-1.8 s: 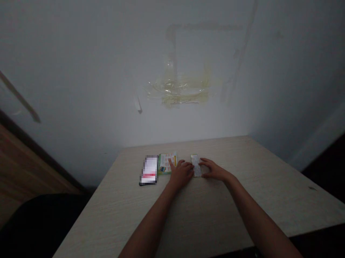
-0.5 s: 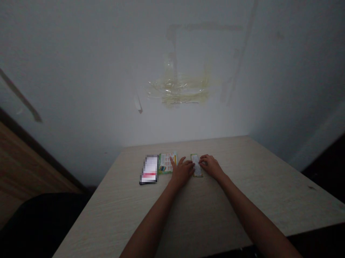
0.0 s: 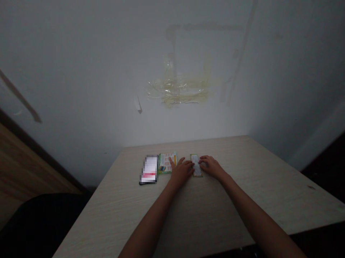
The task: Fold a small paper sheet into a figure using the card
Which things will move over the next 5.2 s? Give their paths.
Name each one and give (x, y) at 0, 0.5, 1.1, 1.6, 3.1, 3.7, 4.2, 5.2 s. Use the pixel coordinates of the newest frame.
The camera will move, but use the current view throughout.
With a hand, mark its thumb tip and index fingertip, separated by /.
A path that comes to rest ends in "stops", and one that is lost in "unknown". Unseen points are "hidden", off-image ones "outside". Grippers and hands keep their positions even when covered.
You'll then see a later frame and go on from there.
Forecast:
small printed paper sheet: (196, 166) (196, 166) (196, 166) (195, 166) (192, 169) stops
right hand: (201, 166)/(199, 163) (203, 172)/(199, 163) (203, 177)/(199, 164) (201, 171)/(199, 167) (196, 162)/(194, 161) (195, 161)/(193, 158) (195, 161)/(193, 157) (195, 166)/(195, 166)

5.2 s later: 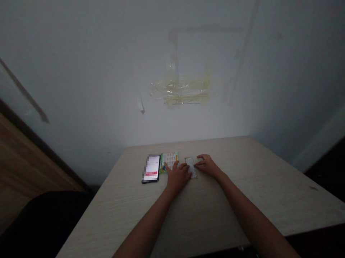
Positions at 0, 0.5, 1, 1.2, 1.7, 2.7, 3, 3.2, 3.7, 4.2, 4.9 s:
right hand: (196, 166)/(196, 166) (195, 162)/(194, 161) (194, 160)/(193, 158) (194, 160)/(192, 157) (195, 162)/(193, 156) (196, 167)/(194, 161) (196, 165)/(194, 162) (195, 166)/(194, 162) (196, 169)/(194, 162) (198, 174)/(194, 162) (198, 176)/(194, 162)

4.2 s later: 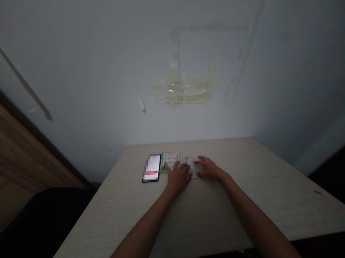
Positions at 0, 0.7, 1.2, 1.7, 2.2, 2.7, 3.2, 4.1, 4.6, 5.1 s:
right hand: (199, 175)/(195, 163) (198, 176)/(195, 163) (198, 180)/(195, 163) (199, 171)/(198, 171) (197, 166)/(196, 165) (195, 161)/(194, 159) (195, 161)/(193, 157) (196, 165)/(194, 161) (197, 170)/(195, 161) (198, 176)/(195, 163)

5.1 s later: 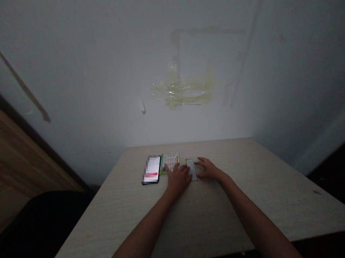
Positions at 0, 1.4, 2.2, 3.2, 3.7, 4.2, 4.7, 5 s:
right hand: (199, 177)/(195, 164) (197, 167)/(195, 166) (196, 163)/(193, 158) (195, 179)/(193, 165) (195, 173)/(194, 165) (195, 168)/(194, 165) (204, 167)/(196, 161) (200, 168)/(196, 164)

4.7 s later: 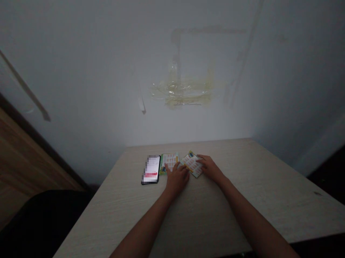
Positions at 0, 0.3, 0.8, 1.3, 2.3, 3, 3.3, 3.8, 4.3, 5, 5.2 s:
right hand: (204, 168)/(196, 161) (200, 168)/(196, 164) (201, 169)/(196, 167) (205, 171)/(198, 168) (198, 169)/(197, 160) (198, 172)/(193, 166) (198, 172)/(194, 167) (197, 173)/(193, 171) (198, 173)/(196, 170) (194, 168)/(193, 166) (193, 168)/(192, 165)

